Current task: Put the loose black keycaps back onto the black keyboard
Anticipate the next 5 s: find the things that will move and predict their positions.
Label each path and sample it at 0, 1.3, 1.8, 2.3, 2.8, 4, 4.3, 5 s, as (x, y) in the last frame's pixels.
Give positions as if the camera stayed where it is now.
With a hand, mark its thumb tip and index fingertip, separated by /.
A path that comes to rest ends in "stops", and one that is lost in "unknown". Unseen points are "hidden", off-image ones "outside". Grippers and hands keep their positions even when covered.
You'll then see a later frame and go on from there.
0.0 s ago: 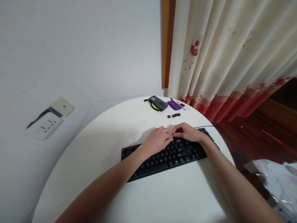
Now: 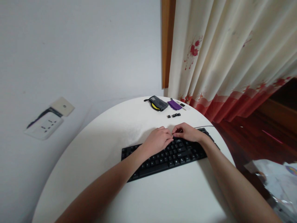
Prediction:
black keycap: (169, 116) (169, 116) (172, 119) (180, 129) (181, 133) hidden hidden hidden
black keycap: (174, 116) (174, 116) (175, 120) hidden hidden (182, 135) stops
left hand: (173, 140)/(173, 141) (172, 119)/(170, 113) (176, 121)/(176, 120) (179, 132)/(181, 131) (181, 137)/(181, 135) (180, 136)/(181, 138) (180, 135)/(178, 134) (179, 135)/(178, 135)
right hand: (173, 135)/(173, 136) (191, 111)/(189, 118) (182, 119)/(181, 120) (179, 132)/(179, 131) (182, 133)/(179, 134) (182, 135)/(181, 135) (181, 133)/(181, 133) (181, 131)/(182, 133)

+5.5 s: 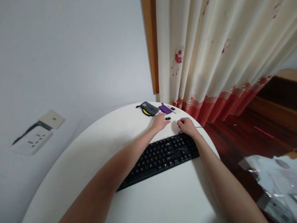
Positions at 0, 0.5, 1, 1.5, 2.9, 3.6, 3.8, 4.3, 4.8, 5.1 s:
black keycap: (167, 118) (170, 122) (173, 127) (176, 133) (177, 136) hidden hidden hidden hidden hidden
black keycap: (169, 118) (173, 122) hidden hidden hidden (177, 135) (176, 135) hidden hidden hidden
left hand: (170, 121)/(167, 115) (173, 124)/(174, 123) (173, 132)/(175, 130) (174, 133)/(175, 132) (178, 138)/(177, 136) (177, 136)/(176, 136) (177, 138)/(177, 137) (178, 139)/(177, 140) (178, 138)/(177, 141) (165, 126)/(168, 125)
right hand: (178, 122)/(177, 125) (174, 125)/(173, 123) (171, 133)/(173, 130) (178, 134)/(175, 134) (180, 138)/(178, 136) (179, 138)/(178, 136) (178, 136)/(178, 137) (178, 135)/(178, 136) (178, 136)/(179, 135) (178, 126)/(178, 127)

